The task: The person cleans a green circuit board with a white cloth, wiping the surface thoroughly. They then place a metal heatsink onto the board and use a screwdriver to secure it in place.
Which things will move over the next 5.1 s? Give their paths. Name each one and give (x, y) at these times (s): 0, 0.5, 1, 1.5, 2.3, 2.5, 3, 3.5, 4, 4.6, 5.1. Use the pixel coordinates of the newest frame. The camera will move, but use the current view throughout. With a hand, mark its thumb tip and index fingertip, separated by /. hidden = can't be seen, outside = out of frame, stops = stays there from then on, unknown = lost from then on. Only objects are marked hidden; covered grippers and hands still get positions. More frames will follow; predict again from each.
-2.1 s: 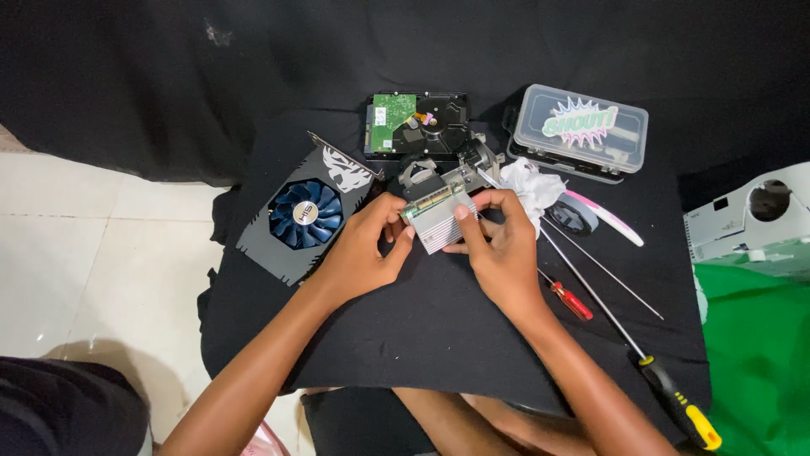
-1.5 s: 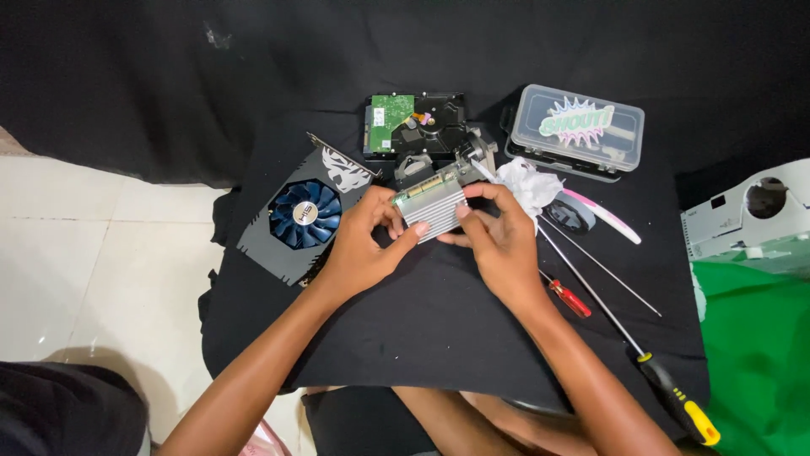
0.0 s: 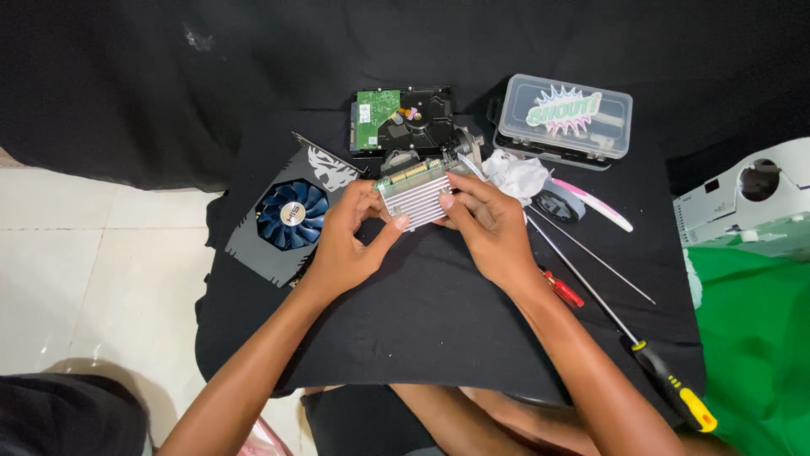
silver finned heatsink: (418, 203) (430, 217) (431, 220) (430, 223) (423, 218) (419, 219) (417, 210) (421, 202) (422, 202) (426, 216) (428, 222)
projector lens assembly with green circuit board: (430, 158) (433, 169) (429, 173) (433, 175) (426, 172) (427, 171) (431, 166) (433, 159) (431, 160) (424, 167) (424, 171)
left hand: (408, 216)/(392, 200) (420, 240)/(394, 213) (399, 216)/(396, 217) (402, 211)/(394, 228) (394, 206)/(394, 224) (384, 201)/(392, 224) (406, 241)/(386, 207) (408, 227)/(391, 207) (409, 231)/(389, 210) (410, 236)/(396, 211) (409, 240)/(399, 214)
right hand: (446, 200)/(443, 172) (459, 218)/(458, 185) (452, 220)/(457, 182) (439, 220)/(448, 203) (428, 230)/(405, 214) (424, 230)/(415, 200) (423, 222)/(415, 202) (430, 227)/(453, 164) (446, 215)/(450, 175) (451, 229)/(450, 187) (451, 226)/(441, 186)

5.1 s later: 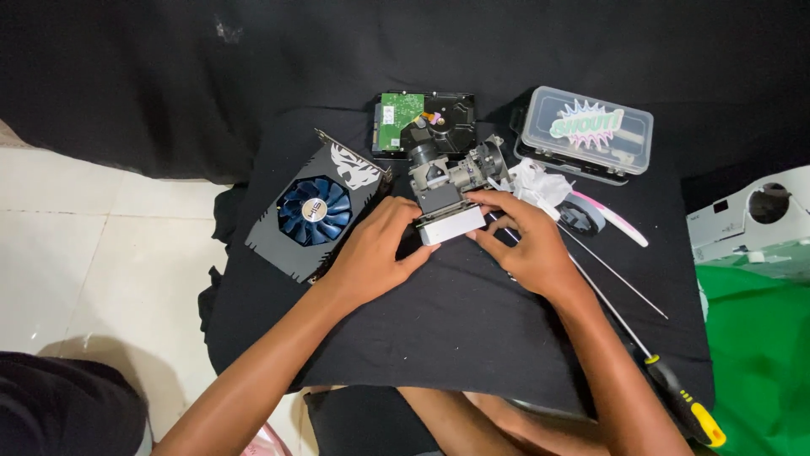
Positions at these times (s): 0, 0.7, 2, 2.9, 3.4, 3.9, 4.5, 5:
silver finned heatsink: (452, 225) (439, 198) (438, 196) (442, 199) (440, 199) (439, 198) (436, 200) (436, 204)
projector lens assembly with green circuit board: (451, 175) (450, 160) (465, 162) (462, 163) (460, 164) stops
left hand: (432, 243)/(423, 216) (429, 223)/(410, 206) (430, 212)/(419, 203) (431, 216)/(413, 206) (443, 223)/(414, 202) (439, 218)/(414, 202) (440, 220)/(406, 200) (441, 221)/(427, 182)
right hand: (474, 231)/(467, 190) (473, 207)/(468, 174) (465, 207)/(460, 173) (453, 208)/(456, 180) (451, 210)/(457, 183) (449, 211)/(458, 183) (447, 218)/(458, 187) (445, 220)/(457, 187)

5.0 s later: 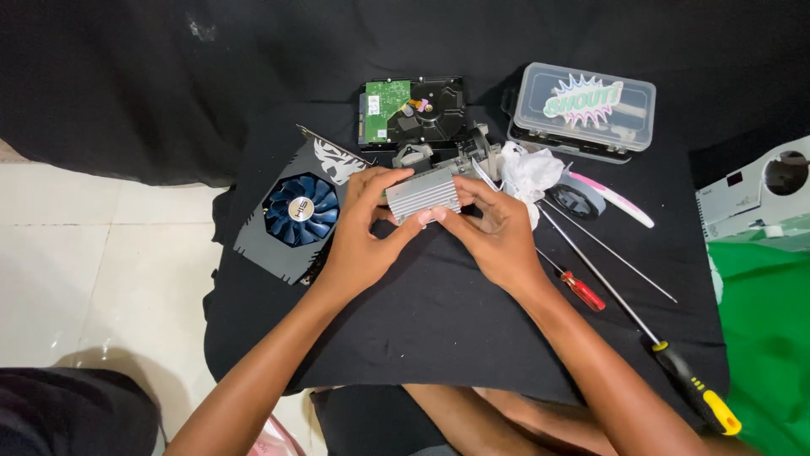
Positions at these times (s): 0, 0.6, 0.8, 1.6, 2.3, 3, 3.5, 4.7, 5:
small spring-loaded screw: hidden hidden hidden hidden hidden (482, 218) (451, 206) (457, 206) (457, 203)
left hand: (428, 214)/(412, 174) (429, 220)/(406, 164) (430, 221)/(400, 160) (429, 219)/(406, 167) stops
right hand: (434, 213)/(445, 177) (441, 213)/(457, 174) (442, 215)/(459, 176) (493, 199)/(469, 168) (527, 268)/(525, 259) (490, 220)/(488, 220) (457, 213)/(453, 217) (460, 211)/(463, 198) (461, 208)/(459, 196)

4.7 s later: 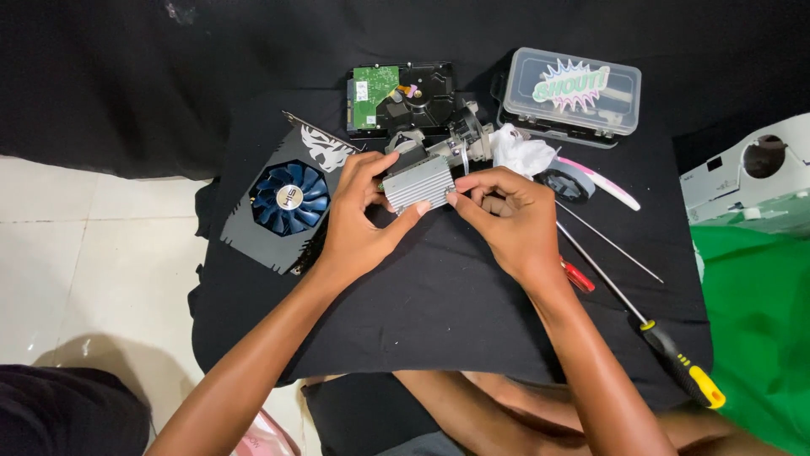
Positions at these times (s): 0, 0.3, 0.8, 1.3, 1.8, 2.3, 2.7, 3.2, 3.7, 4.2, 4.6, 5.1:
silver finned heatsink: (419, 186) (419, 186) (418, 187) (419, 188) (417, 187) (417, 188) (428, 195) (433, 199) stops
long screwdriver with black and yellow handle: (637, 313) (637, 313) (637, 313) (637, 313) (637, 313) (647, 321) (565, 366) (539, 346) (539, 347) (539, 347) (538, 347) (539, 356)
small spring-loaded screw: (451, 191) (451, 189) hidden hidden hidden hidden hidden (458, 207) stops
left hand: (421, 208)/(397, 155) (421, 208)/(396, 153) (420, 207)/(398, 152) (421, 206)/(381, 137) (419, 207)/(395, 154) (421, 208)/(398, 161) (432, 212)/(413, 172) (433, 213)/(437, 169) stops
right hand: (454, 196)/(456, 184) (454, 194)/(453, 181) (589, 211)/(564, 196) (558, 268)/(563, 267) (578, 276)/(594, 264) (654, 335)/(655, 326) (586, 392)/(577, 380) (550, 368)/(543, 360) (551, 372)/(545, 362) (550, 372)/(543, 362) (549, 370)/(543, 362) (539, 390)/(549, 347)

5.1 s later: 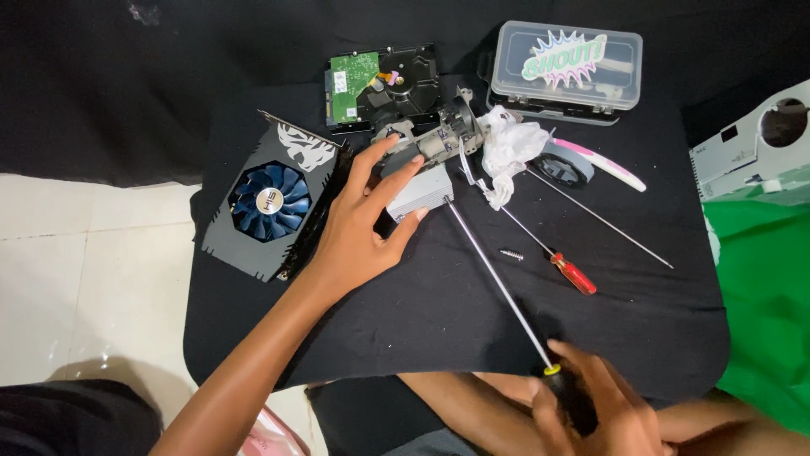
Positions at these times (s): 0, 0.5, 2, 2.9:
right hand: (544, 388)/(553, 342) (528, 401)/(557, 386) (586, 384)/(573, 399) (569, 371)/(565, 379)

